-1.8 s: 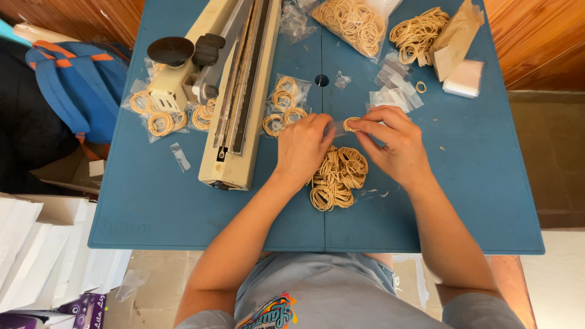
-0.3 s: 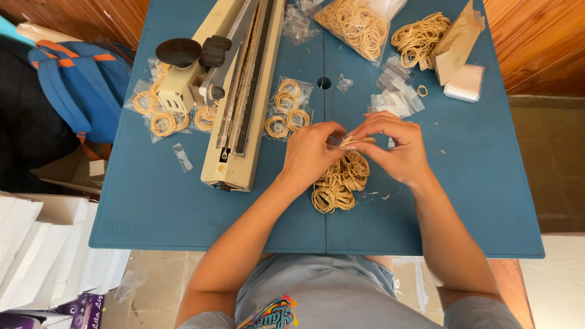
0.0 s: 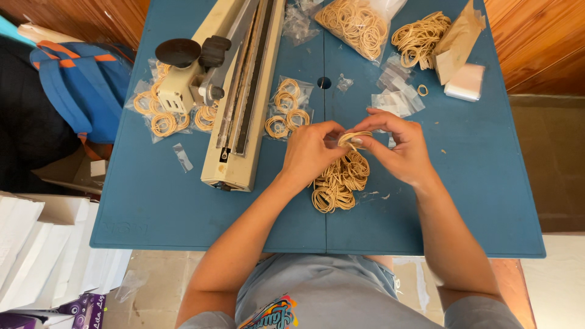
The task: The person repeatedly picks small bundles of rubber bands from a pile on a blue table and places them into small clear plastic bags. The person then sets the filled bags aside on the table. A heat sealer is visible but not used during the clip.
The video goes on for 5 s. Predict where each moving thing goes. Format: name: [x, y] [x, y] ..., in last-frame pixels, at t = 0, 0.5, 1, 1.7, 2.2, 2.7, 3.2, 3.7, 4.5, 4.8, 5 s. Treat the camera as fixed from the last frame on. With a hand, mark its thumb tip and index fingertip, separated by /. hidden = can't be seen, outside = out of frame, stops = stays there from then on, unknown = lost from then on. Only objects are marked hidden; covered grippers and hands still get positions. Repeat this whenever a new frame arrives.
small clear plastic bag: [340, 141] [337, 139] [341, 139] [341, 139] [344, 143] [342, 147] [348, 136] [338, 141] [338, 124] [324, 113] [321, 112]
small bundle of tan rubber bands: [353, 138] [349, 138] [350, 135] [345, 135] [344, 140] [342, 145] [348, 137] [335, 141] [336, 132] [323, 118] [320, 116]
left hand: [350, 142]/[347, 136] [353, 142]/[350, 134] [357, 142]/[357, 137] [362, 146]/[357, 136] [360, 150]/[361, 141] [344, 117]/[361, 125] [361, 154]/[361, 128] [356, 150]/[357, 128] [347, 115]/[348, 113] [319, 101]/[327, 94] [315, 99]/[322, 90]
right hand: [354, 139]/[355, 129] [354, 139]/[355, 135] [356, 137]/[357, 124] [358, 134]/[359, 122] [356, 134]/[357, 129] [346, 141]/[349, 133] [360, 127]/[364, 124] [349, 143]/[342, 138] [365, 119]/[375, 98] [334, 137]/[335, 126] [332, 139]/[332, 135]

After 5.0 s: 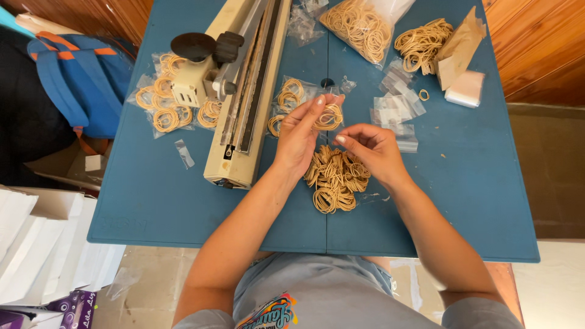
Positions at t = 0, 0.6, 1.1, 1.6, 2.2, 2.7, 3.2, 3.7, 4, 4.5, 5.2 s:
small clear plastic bag: [330, 112] [338, 117] [327, 113] [310, 100] [306, 125] [303, 129] [299, 133] [295, 139] stops
small bundle of tan rubber bands: [329, 117] [338, 121] [327, 116] [312, 103] [308, 128] [305, 131] [300, 135] [295, 140] stops
small clear plastic bag: [406, 140] [406, 140] [406, 140] [406, 140] [406, 140] [406, 140] [406, 140] [394, 155] [393, 156] [380, 141] [367, 139]
left hand: [323, 100]/[330, 92] [332, 105]/[339, 95] [317, 100]/[325, 90] [306, 92]/[313, 86] [299, 119]/[299, 108] [343, 128]/[344, 119] [350, 133]/[347, 129] [355, 139]/[352, 135] [356, 140]/[354, 136] [375, 160]/[369, 127] [364, 137]/[355, 138]
right hand: [337, 140]/[337, 136] [328, 148]/[333, 137] [345, 137]/[347, 137] [531, 88]/[521, 100] [510, 82]/[491, 109] [458, 97]/[496, 60] [402, 129]/[414, 120] [396, 138]/[401, 133] [404, 152]/[409, 137] [391, 136]/[395, 127] [370, 136]/[376, 109]

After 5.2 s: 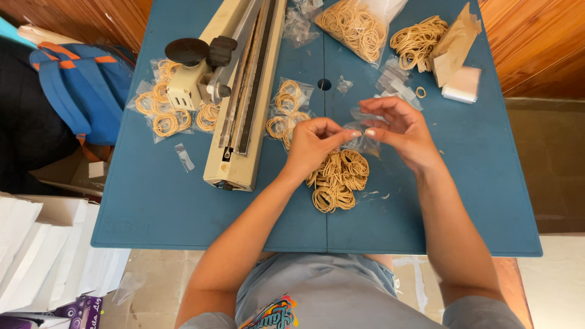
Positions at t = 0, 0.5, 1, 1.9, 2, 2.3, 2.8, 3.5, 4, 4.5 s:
small clear plastic bag: [360, 137] [359, 131] [340, 123] [346, 133] [345, 134] [345, 136] [350, 132] [358, 125] [334, 131] [335, 141]
small clear plastic bag: [366, 131] [364, 124] [378, 108] [370, 112] stops
left hand: [358, 135]/[349, 137] [360, 137]/[353, 114] [343, 113]/[344, 109] [342, 132]/[347, 117] [344, 132]/[348, 118] [345, 138]/[346, 112] [347, 149]/[351, 131] [352, 135]/[356, 123] [348, 133]/[350, 123] [339, 152]/[342, 144]
right hand: [365, 134]/[370, 107] [359, 124]/[366, 108] [392, 97]/[399, 91] [351, 137]/[343, 131] [350, 138]/[340, 134] [353, 141]/[350, 134] [339, 157]/[333, 160] [377, 119]/[373, 111] [365, 156]/[361, 155] [371, 163]/[364, 160]

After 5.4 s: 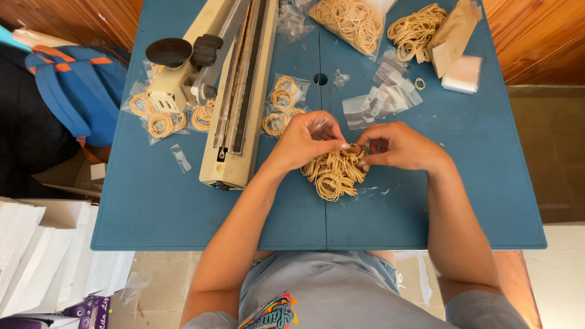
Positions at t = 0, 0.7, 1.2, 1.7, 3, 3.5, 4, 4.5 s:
small clear plastic bag: [322, 128] [320, 128] [325, 134] [332, 132] [328, 132] [333, 131] stops
small bundle of tan rubber bands: [358, 155] [369, 147] [379, 134] [359, 128] [354, 124] [392, 113] [365, 129] [361, 138]
left hand: [347, 147]/[342, 137] [349, 150]/[343, 138] [346, 151]/[342, 139] [357, 146]/[347, 128] [356, 132]/[349, 122] [355, 143]/[352, 118] [346, 142]/[348, 119] [342, 141]/[345, 118]
right hand: [363, 163]/[360, 152] [364, 140]/[360, 138] [380, 119]/[377, 116] [361, 123]/[361, 113] [354, 119]/[352, 109] [382, 106]/[384, 96] [355, 129]/[349, 122] [352, 142]/[344, 137]

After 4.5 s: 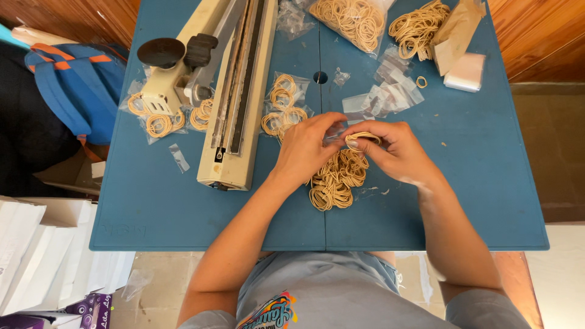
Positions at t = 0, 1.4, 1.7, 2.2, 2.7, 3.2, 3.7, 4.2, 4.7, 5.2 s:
small clear plastic bag: [336, 133] [340, 141] [342, 142] [343, 145] [345, 135] [344, 146] [341, 142] [333, 144] [336, 146] [341, 136]
small bundle of tan rubber bands: [362, 138] [362, 142] [354, 141] [345, 143] [355, 132] [346, 138] [341, 140] [331, 141] [332, 144] [339, 143]
left hand: [343, 141]/[346, 118] [354, 152]/[357, 130] [355, 152]/[358, 133] [360, 157]/[361, 142] [355, 154]/[355, 124] [359, 150]/[361, 133] [359, 143]/[360, 126] [354, 140]/[355, 125] [356, 143]/[358, 128] [355, 132]/[354, 115]
right hand: [353, 143]/[344, 138] [354, 138]/[354, 136] [351, 147]/[351, 130] [356, 141]/[354, 132] [364, 127]/[369, 119] [359, 134]/[358, 129] [363, 130]/[351, 119] [350, 145]/[342, 129] [352, 158]/[339, 134] [357, 134]/[358, 118]

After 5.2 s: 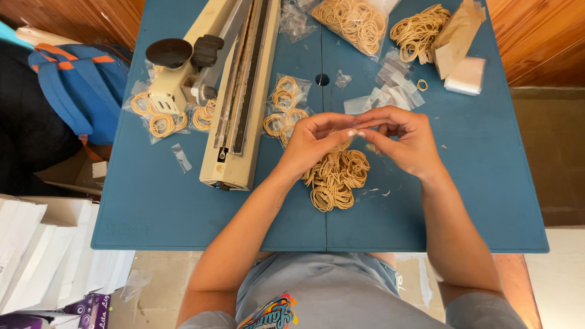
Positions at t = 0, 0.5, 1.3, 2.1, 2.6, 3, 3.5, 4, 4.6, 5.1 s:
small clear plastic bag: [343, 137] [336, 121] [305, 111] stops
small bundle of tan rubber bands: [341, 143] [336, 128] [306, 112] stops
small clear plastic bag: [357, 106] [357, 106] [357, 106] [353, 112] [342, 130] [345, 132] [349, 130] [347, 131] hidden hidden
left hand: [357, 133]/[356, 116] [334, 118]/[333, 111] [299, 109]/[294, 107] [327, 121]/[323, 106] [349, 131]/[336, 103] [342, 124]/[345, 118] [346, 127]/[348, 121] [345, 127]/[350, 117] [352, 145]/[367, 117] [335, 156]/[350, 125]
right hand: [359, 135]/[359, 119] [372, 114]/[373, 103] [381, 111]/[377, 105] [359, 111]/[354, 90] [355, 118]/[355, 106] [357, 118]/[358, 107] [353, 134]/[355, 123] [352, 135]/[348, 125] [355, 144]/[342, 143] [333, 155]/[326, 156]

